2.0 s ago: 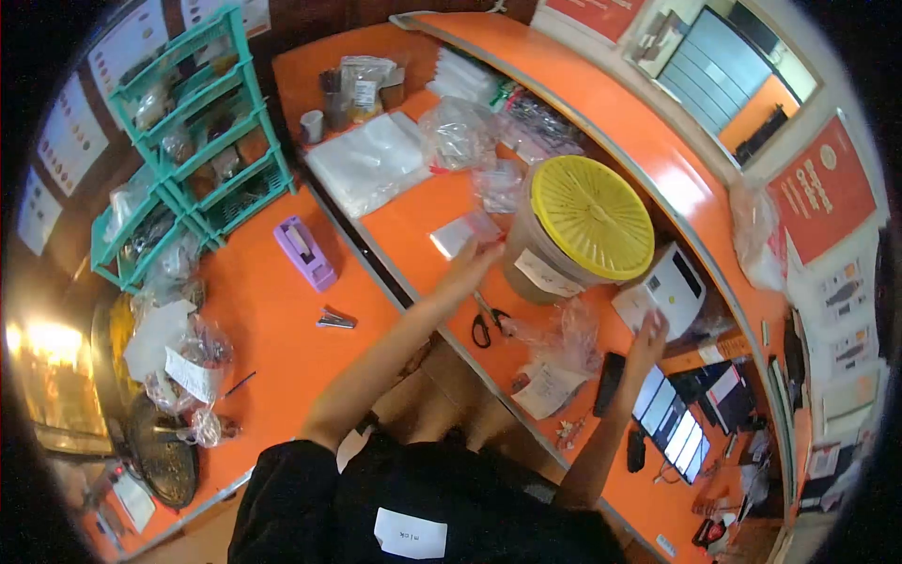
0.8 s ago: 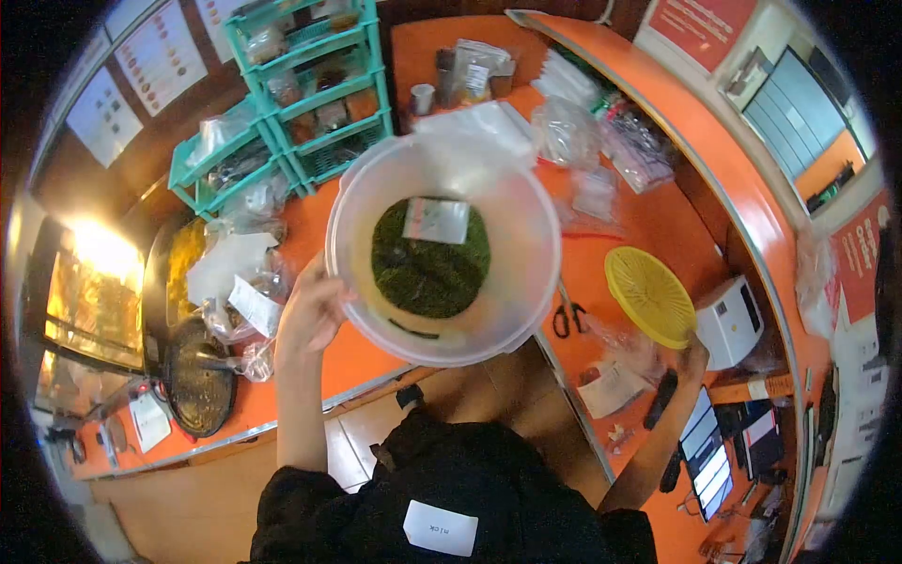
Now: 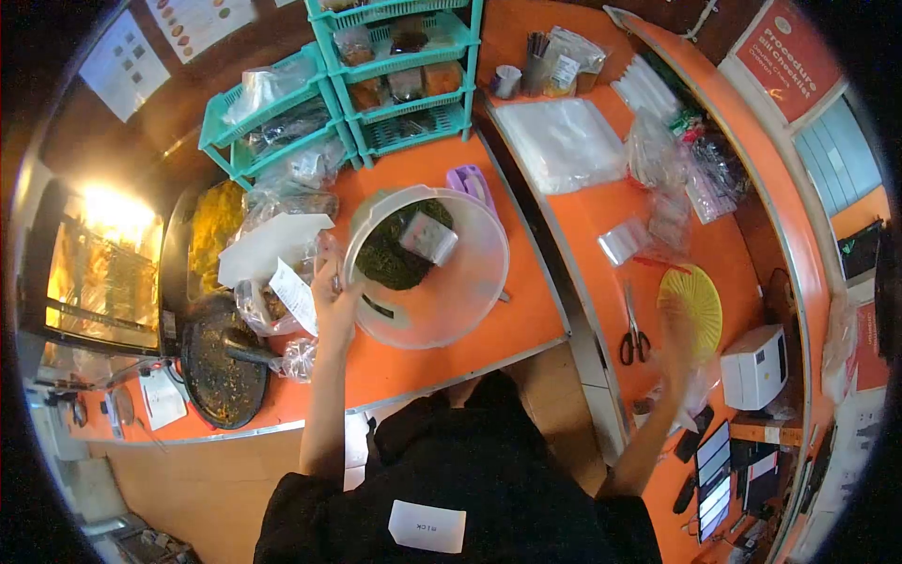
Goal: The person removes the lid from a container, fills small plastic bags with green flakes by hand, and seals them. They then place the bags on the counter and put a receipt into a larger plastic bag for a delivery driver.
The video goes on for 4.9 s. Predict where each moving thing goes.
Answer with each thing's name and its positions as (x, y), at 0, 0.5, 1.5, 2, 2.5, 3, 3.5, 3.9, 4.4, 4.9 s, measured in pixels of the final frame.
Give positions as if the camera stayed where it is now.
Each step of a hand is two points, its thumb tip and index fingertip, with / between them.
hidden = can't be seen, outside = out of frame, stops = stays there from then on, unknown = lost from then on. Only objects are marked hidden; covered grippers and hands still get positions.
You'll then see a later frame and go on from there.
translucent plastic tub of green flakes: (424, 265) (443, 253) (461, 269) (452, 265) (439, 298) stops
bunch of small empty zip bags: (428, 238) (451, 245) (452, 264) (454, 263) (454, 280) (432, 293) (421, 293) (429, 297) (447, 277) (448, 294)
left hand: (362, 288)/(360, 267) (374, 273)/(365, 264) (421, 304)/(412, 307) (413, 306)/(400, 303) (403, 353)/(398, 350) (393, 316)/(364, 292) (402, 292)/(397, 284) (412, 290)/(408, 280) (416, 278)/(415, 262) (428, 259)/(433, 244)
right hand: (662, 314)/(670, 300) (500, 306)/(500, 285) (453, 275)/(461, 238) (454, 254)/(460, 245) (458, 269)/(451, 270) (430, 276)/(424, 270) (456, 269)/(446, 250) (443, 264)/(437, 257) (455, 249)/(452, 249) (461, 245)/(462, 241)

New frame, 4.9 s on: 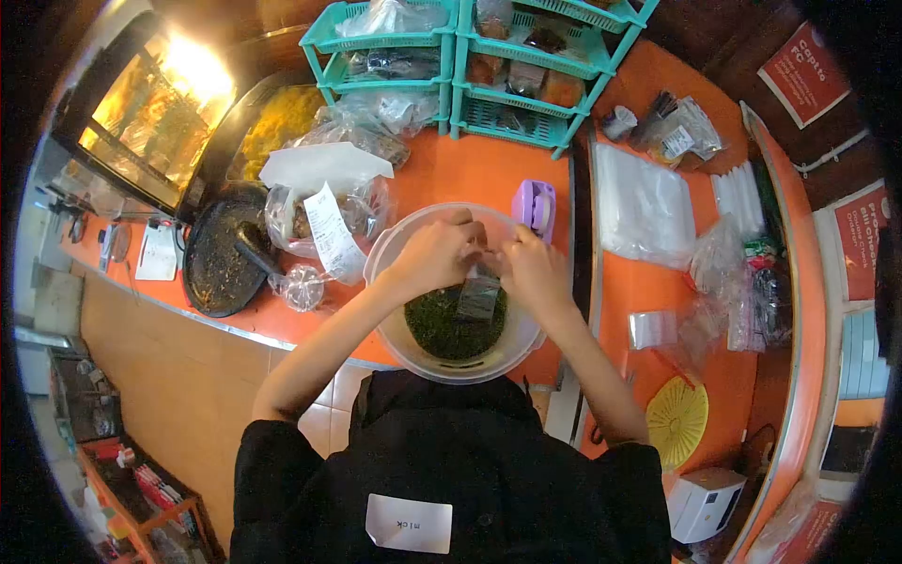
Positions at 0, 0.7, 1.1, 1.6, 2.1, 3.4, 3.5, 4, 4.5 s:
small clear zip bag: (485, 262) (459, 274) (462, 263) (461, 268) (422, 234) (410, 227) (406, 227) (433, 272) (439, 265)
small metal spoon: hidden hidden hidden hidden hidden (447, 279) (448, 280) (484, 258) (474, 279)
left hand: (468, 257)/(480, 245) (461, 279)/(451, 281) (471, 284)/(466, 236) (476, 285)/(470, 237) (439, 236)/(425, 206) (433, 239)/(421, 201) (428, 241)/(415, 201) (443, 303)/(442, 250) (436, 284)/(428, 249)
right hand: (506, 260)/(509, 256) (470, 281)/(473, 291) (481, 258)/(488, 255) (484, 253)/(488, 251) (458, 321)/(452, 314) (462, 273)/(455, 272) (466, 274)/(459, 273) (520, 258)/(514, 247) (499, 323)/(502, 307)

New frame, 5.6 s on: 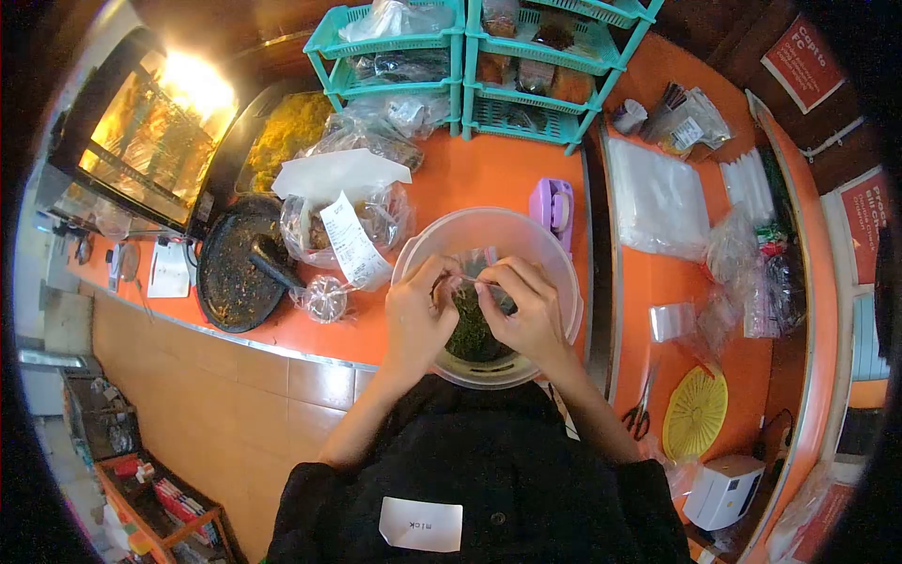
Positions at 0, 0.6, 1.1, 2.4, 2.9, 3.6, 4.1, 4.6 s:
small clear zip bag: (469, 272) (467, 273) (467, 277) (486, 174) stops
small clear zip bag: hidden hidden hidden hidden (484, 283) (488, 279) (498, 273) (457, 264)
left hand: (447, 285)/(450, 274) (450, 287)/(452, 278) (446, 288)/(452, 285) (458, 266)/(457, 238) (473, 277)/(475, 274) (475, 292)/(470, 290) (488, 294)/(475, 237) (467, 272)/(458, 237)
right hand: (483, 285)/(488, 282) (474, 286)/(479, 280) (469, 290)/(474, 284) (491, 282)/(478, 277) (494, 286)/(496, 279) (501, 280)/(514, 278) (528, 257)/(530, 251) (496, 291)/(494, 286)

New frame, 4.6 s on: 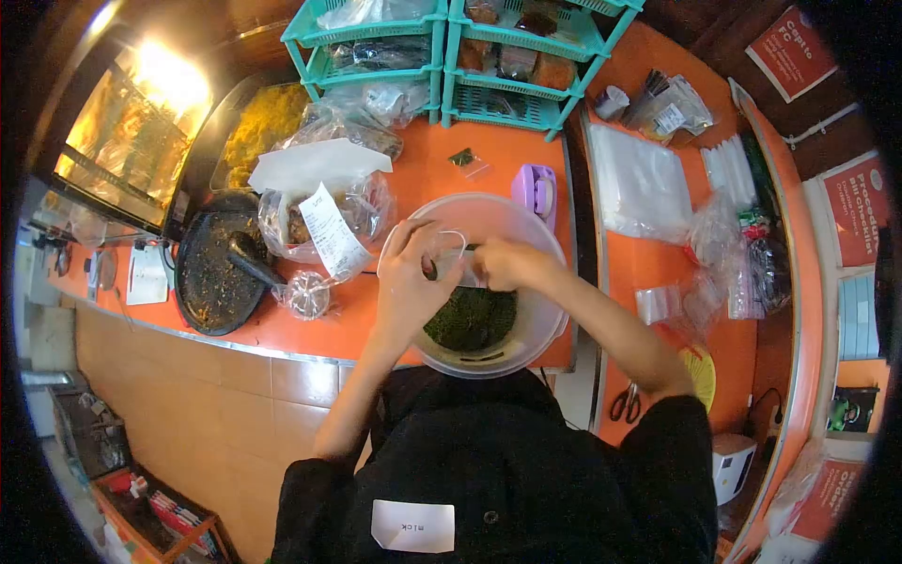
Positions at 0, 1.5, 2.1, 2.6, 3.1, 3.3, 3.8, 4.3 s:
small clear zip bag: (445, 252) (440, 252) (451, 277) (446, 271) (458, 264) (461, 262) (456, 262) (472, 202)
small metal spoon: hidden (477, 274) (521, 256) (516, 255) hidden hidden hidden hidden
left hand: (456, 261)/(445, 225) (452, 260)/(437, 225) (458, 295)/(453, 249) (459, 282)/(450, 241) (450, 262)/(442, 251) (437, 260)/(438, 258) (435, 271)/(444, 261) (443, 181)/(443, 165)
right hand: (483, 279)/(480, 274) (483, 284)/(479, 280) (544, 250)/(541, 243) (546, 279)/(541, 263) (488, 264)/(492, 255) (494, 262)/(498, 259) (477, 265)/(483, 262) (519, 246)/(526, 236)

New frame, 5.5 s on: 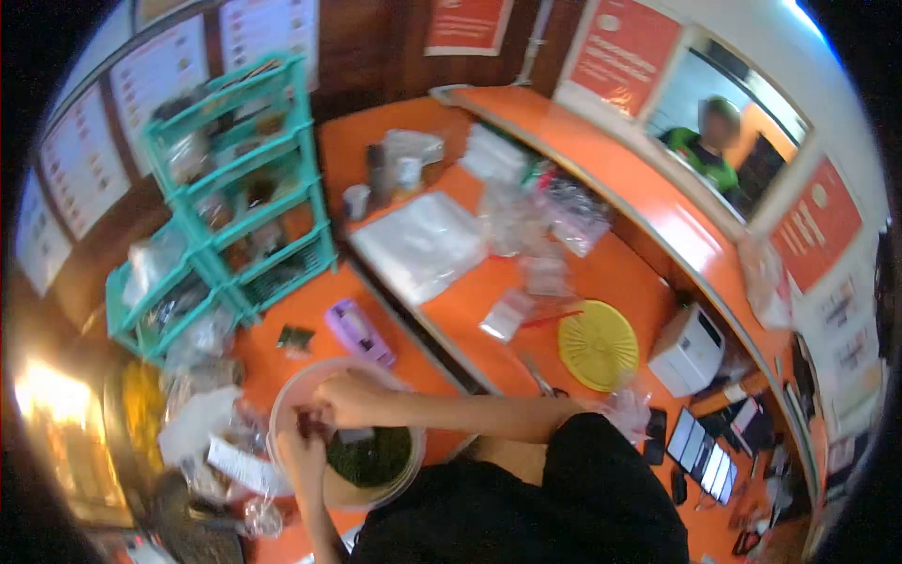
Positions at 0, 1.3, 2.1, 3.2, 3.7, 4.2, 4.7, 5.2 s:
small clear zip bag: (310, 420) (342, 428) (324, 445) (317, 444) (321, 444) (316, 439) stops
clear plastic order bag with receipt: (624, 416) (624, 416) (624, 443) (617, 430) (618, 429) (616, 430) (613, 433) (661, 382)
left hand: (303, 419)/(312, 411) (355, 448)/(334, 406) (342, 442)/(320, 426) (332, 441)/(323, 438) (345, 446)/(332, 450) (333, 441)/(321, 445) (328, 437)/(321, 444) (328, 435)/(320, 443)
right hand: (329, 414)/(332, 409) (350, 426)/(347, 402) (593, 434)/(595, 435) (639, 407)/(620, 404) (640, 404)/(621, 404) (637, 400)/(624, 402) (621, 426)/(634, 414) (698, 348)/(691, 344)

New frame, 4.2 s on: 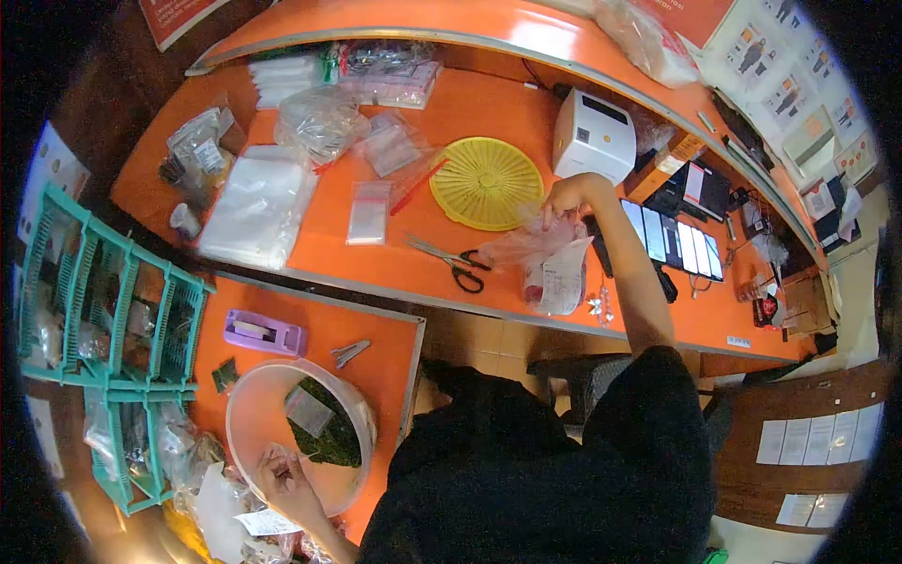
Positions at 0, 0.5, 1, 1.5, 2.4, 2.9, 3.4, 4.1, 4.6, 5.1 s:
small clear zip bag: (278, 464) (276, 466) (274, 468) (271, 476) (260, 483) (258, 490) (259, 488) (258, 488) (254, 490) (261, 481)
clear plastic order bag with receipt: (552, 264) (552, 268) (571, 191) (511, 3) (480, 7) stops
left hand: (290, 455)/(286, 465) (285, 455)/(285, 464) (281, 455)/(282, 465) (278, 458)/(271, 465) (267, 474)/(254, 483) (260, 479)/(261, 493) (264, 477)/(264, 490) (264, 477)/(264, 491) (257, 475)/(238, 489) (269, 469)/(244, 474)
right hand: (559, 219)/(546, 228) (556, 256)/(565, 234) (592, 132)/(583, 131) outside (317, 408)/(313, 407) (327, 407)/(326, 406) (353, 424)/(343, 415) (320, 453)/(314, 458) (294, 428)/(293, 425) (306, 431)/(305, 432)

